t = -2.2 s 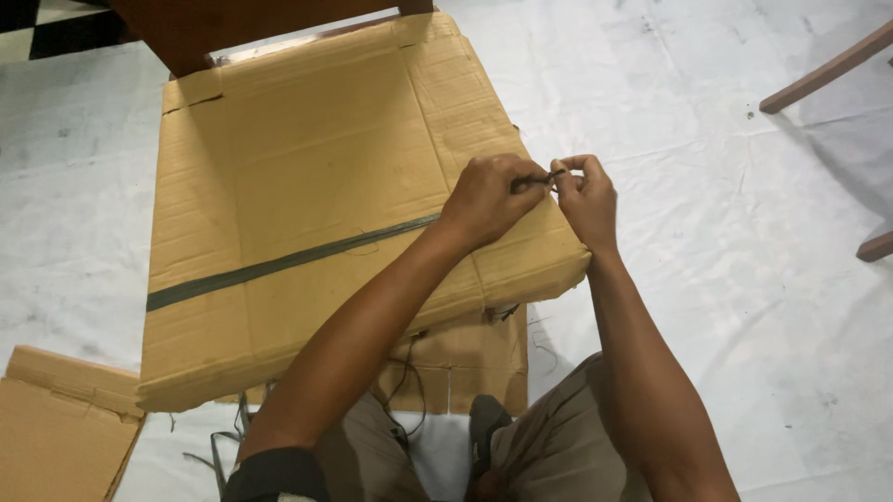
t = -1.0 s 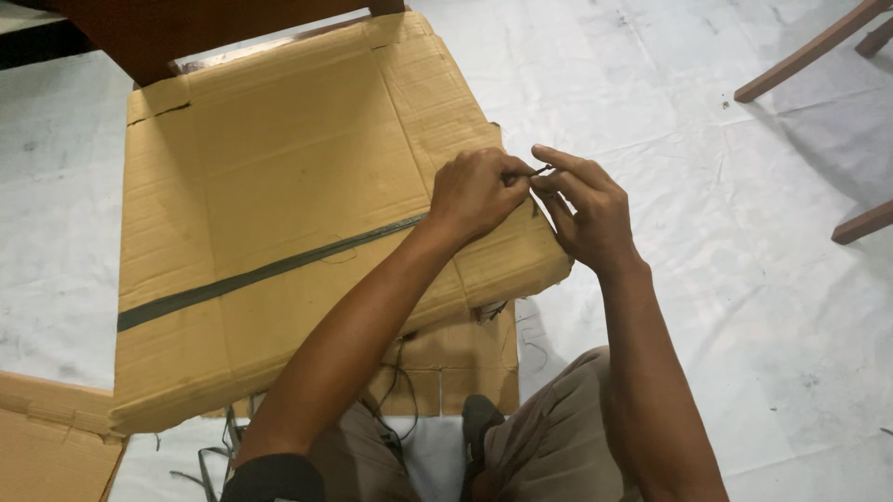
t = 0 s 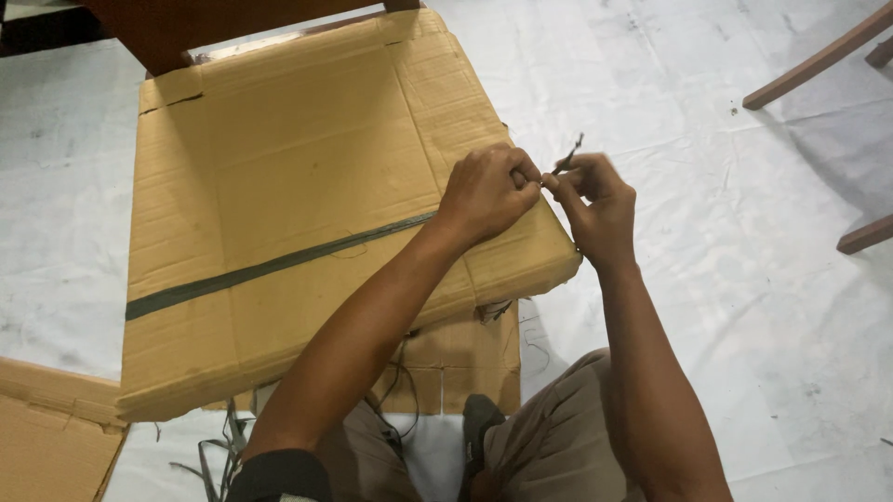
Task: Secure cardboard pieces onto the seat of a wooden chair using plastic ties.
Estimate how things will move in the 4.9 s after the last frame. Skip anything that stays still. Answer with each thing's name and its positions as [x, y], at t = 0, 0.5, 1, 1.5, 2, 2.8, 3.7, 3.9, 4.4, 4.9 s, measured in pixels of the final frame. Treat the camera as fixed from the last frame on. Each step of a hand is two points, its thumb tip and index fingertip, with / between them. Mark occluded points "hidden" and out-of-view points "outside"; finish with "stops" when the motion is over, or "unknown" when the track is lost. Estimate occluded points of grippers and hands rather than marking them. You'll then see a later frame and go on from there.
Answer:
dark green plastic tie: [336, 245] [338, 245] [339, 246] [341, 243] [343, 241] [342, 238] [359, 203] stops
left hand: [532, 188]/[534, 183] [528, 188]/[531, 183] [525, 184]/[532, 177] [536, 191]/[535, 184] [530, 183]/[528, 183] [525, 190]/[528, 189] [406, 342]/[417, 337] [393, 360]/[392, 355] [397, 356]/[393, 357] [388, 353]/[385, 349]
right hand: [546, 177]/[556, 170] [545, 180]/[542, 176] [548, 180]/[537, 195] [554, 178]/[552, 191] [554, 184]/[551, 194] [560, 180]/[549, 182] [563, 240]/[555, 233] [533, 283]/[515, 278] [426, 340]/[428, 340] [393, 336]/[394, 338]

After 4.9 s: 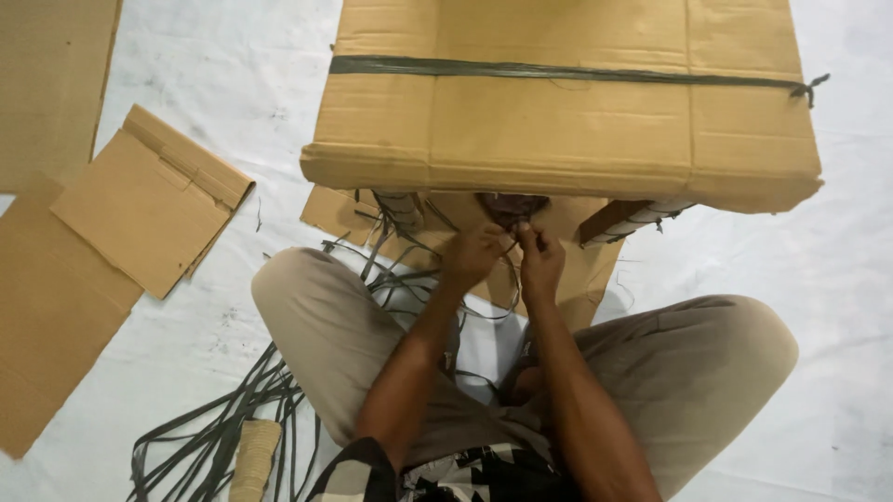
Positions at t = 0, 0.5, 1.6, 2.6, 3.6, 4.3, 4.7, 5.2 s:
dark green plastic tie: [511, 251] [419, 245] [493, 233] [589, 244] [707, 230] hidden hidden [823, 161]
left hand: [499, 244]/[496, 239] [337, 163]/[331, 152] [279, 177]/[300, 167] [615, 311]/[606, 312] [511, 191]/[517, 178] [546, 178]/[566, 165] [539, 200]/[558, 183] [446, 221]/[452, 218]
right hand: [522, 225]/[519, 228] [439, 186]/[440, 202] [514, 252]/[517, 256] [616, 266]/[623, 261] [716, 229]/[711, 236] [782, 166]/[767, 165] [815, 145]/[796, 138] [837, 51]/[835, 47]

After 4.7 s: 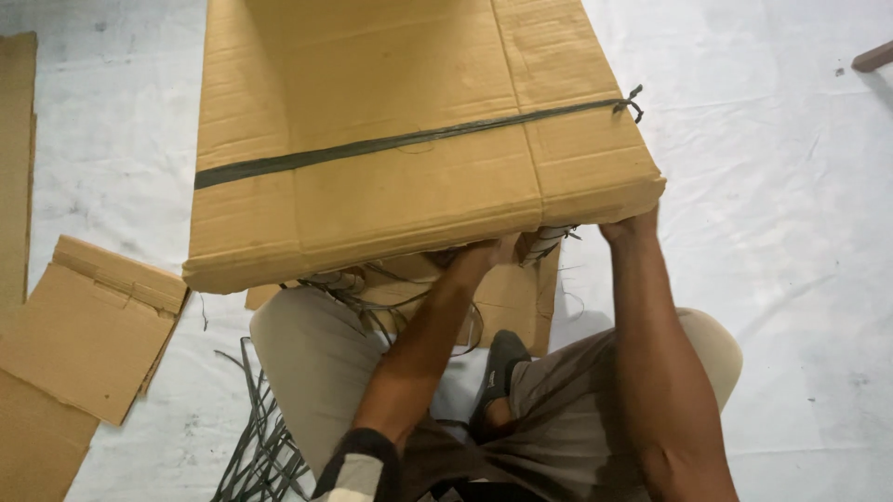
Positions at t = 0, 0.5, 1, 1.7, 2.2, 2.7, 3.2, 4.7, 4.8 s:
dark green plastic tie: hidden [651, 165] [179, 275] [334, 126] [406, 105] [401, 114] [403, 102] stops
left hand: [464, 233]/[477, 213] [356, 289]/[367, 281] [153, 208]/[165, 200] [484, 68]/[486, 61] [613, 37]/[618, 18] [601, 57]/outside [595, 62]/[591, 67] [610, 54]/[608, 54] [610, 42]/[595, 59]
right hand: [653, 146]/[640, 141] [631, 71]/[631, 67] [607, 65]/[607, 75] [589, 75]/[590, 85] [597, 70]/[599, 70] [620, 54]/[619, 57] [649, 40]/[647, 40] [608, 41]/[605, 68] [604, 44]/[603, 64]

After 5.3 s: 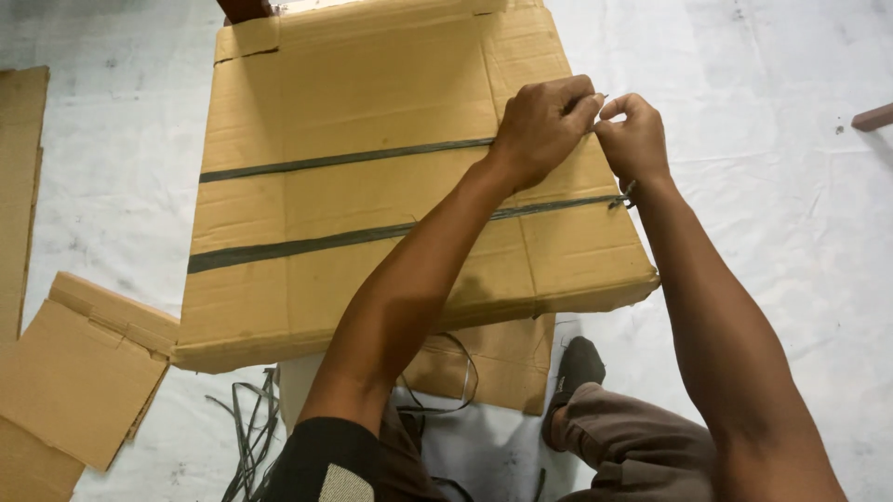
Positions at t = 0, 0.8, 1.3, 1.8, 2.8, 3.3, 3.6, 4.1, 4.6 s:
left hand: [595, 99]/[584, 127] [574, 141]/[584, 86] [581, 128]/[571, 128] [575, 128]/[574, 123] [576, 127]/[574, 131] [575, 130]/[577, 134] [574, 126]/[578, 131] [576, 137]/[583, 129] [570, 128]/[573, 129]
right hand: [599, 126]/[603, 120] [587, 128]/[589, 127] [583, 127]/[588, 124] [596, 122]/[596, 143] [599, 123]/[604, 124] [595, 132]/[595, 124] [592, 131]/[595, 132] [600, 121]/[589, 133] [598, 125]/[597, 134]

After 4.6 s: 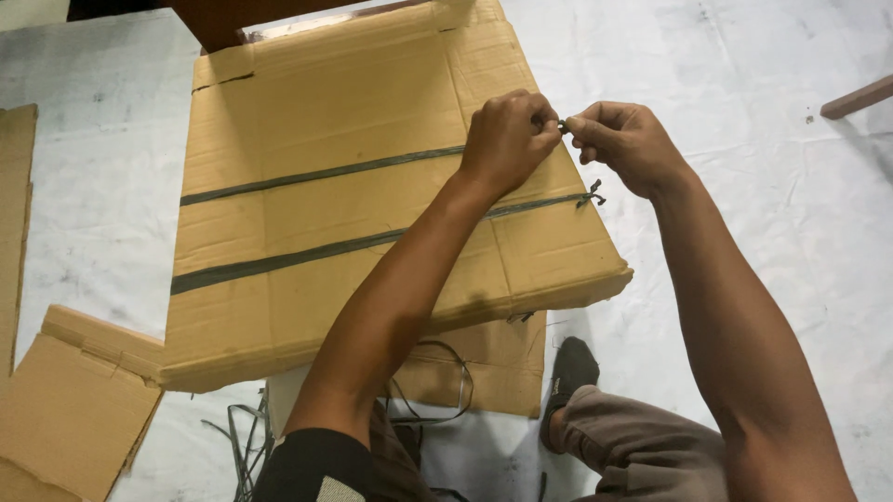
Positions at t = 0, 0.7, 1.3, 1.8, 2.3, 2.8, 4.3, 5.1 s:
dark green plastic tie: [378, 163] [380, 163] [371, 155] [353, 129] stops
left hand: [547, 129]/[550, 130] [546, 127]/[540, 135] [544, 131]/[560, 117] [444, 311]/[458, 311] [393, 361]/[391, 353] [452, 386]/[447, 386] [290, 410]/[291, 411] [270, 430]/[275, 429]
right hand: [574, 125]/[574, 134] [581, 142]/[578, 151] [592, 147]/[591, 148] [501, 228]/[504, 232] [454, 360]/[460, 351] [454, 353]/[451, 333] [365, 433]/[371, 430] [356, 466]/[362, 448]

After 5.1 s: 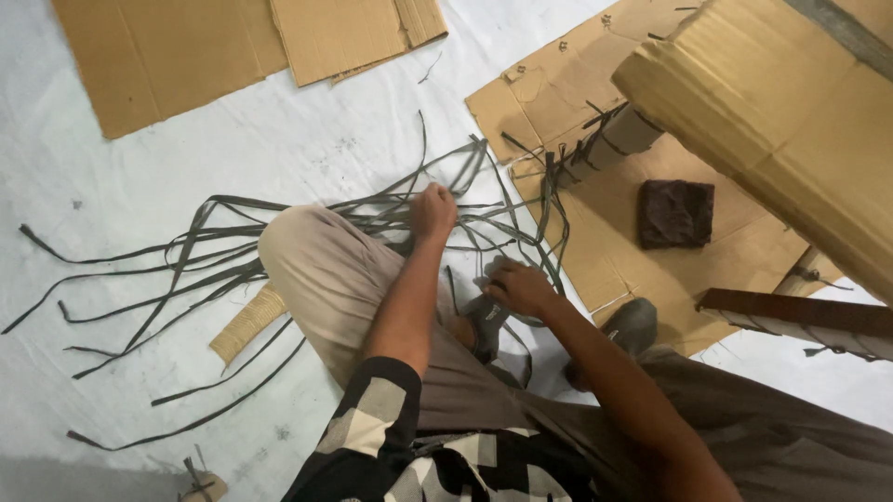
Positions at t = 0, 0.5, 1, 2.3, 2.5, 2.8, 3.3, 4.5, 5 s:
dark green plastic tie: hidden [418, 174] [422, 169] [585, 193] [597, 203] [736, 200] outside [879, 186] [842, 188]
left hand: [440, 193]/[441, 196] [418, 182]/[412, 183] [423, 178]/[418, 179] [595, 185]/[595, 186] [593, 159]/[588, 167] [605, 31]/[607, 40] [844, 14]/[858, 8] outside outside
right hand: [484, 290]/[491, 282] [489, 283]/[494, 280] [490, 280]/[494, 278] [593, 192]/[592, 217] [618, 199]/[612, 209] [745, 242]/[738, 233] outside outside outside

